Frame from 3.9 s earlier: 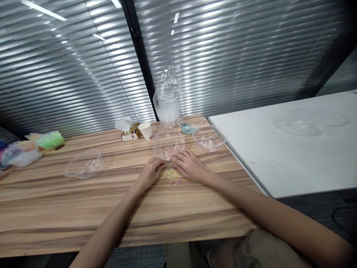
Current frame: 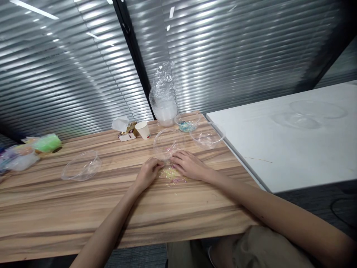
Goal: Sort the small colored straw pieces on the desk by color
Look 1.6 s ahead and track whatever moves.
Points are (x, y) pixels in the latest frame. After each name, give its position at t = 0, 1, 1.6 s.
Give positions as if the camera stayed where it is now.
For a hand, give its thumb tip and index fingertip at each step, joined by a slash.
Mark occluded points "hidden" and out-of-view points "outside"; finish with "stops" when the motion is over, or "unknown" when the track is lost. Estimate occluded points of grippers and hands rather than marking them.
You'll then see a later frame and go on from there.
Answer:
left hand: (162, 165)/(164, 167) (160, 161)/(159, 162) (159, 160)/(156, 160)
right hand: (173, 165)/(170, 162) (174, 163)/(168, 155) (177, 159)/(169, 149)

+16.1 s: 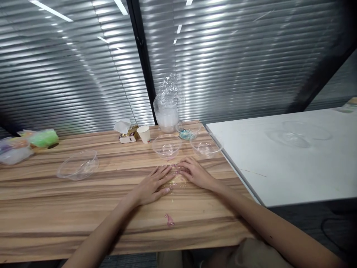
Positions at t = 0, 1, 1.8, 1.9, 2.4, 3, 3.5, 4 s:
left hand: (169, 191)/(177, 175) (160, 171)/(166, 171) (164, 171)/(164, 171) (163, 170)/(164, 170) (158, 168)/(161, 169) (162, 169)/(165, 171) (156, 167)/(161, 168) (160, 169)/(163, 170)
right hand: (181, 171)/(177, 169) (170, 170)/(168, 171) (172, 169)/(170, 169) (171, 169)/(170, 170) (171, 169)/(170, 172) (167, 172)/(166, 173) stops

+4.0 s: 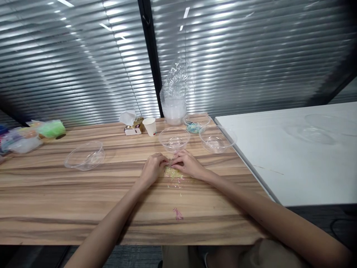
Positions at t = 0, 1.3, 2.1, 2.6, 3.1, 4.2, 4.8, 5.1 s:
left hand: (166, 162)/(170, 163) (162, 161)/(165, 163) (167, 165)/(169, 168) (176, 189)/(176, 192) (176, 192)/(176, 196) (180, 210)/(179, 209) (162, 161)/(160, 162) (165, 168)/(164, 169)
right hand: (173, 166)/(170, 166) (176, 162)/(174, 165) (176, 162)/(173, 165) (174, 162)/(172, 164) (174, 163)/(172, 165) (175, 163)/(173, 165) (173, 200)/(171, 204) (173, 207)/(173, 213)

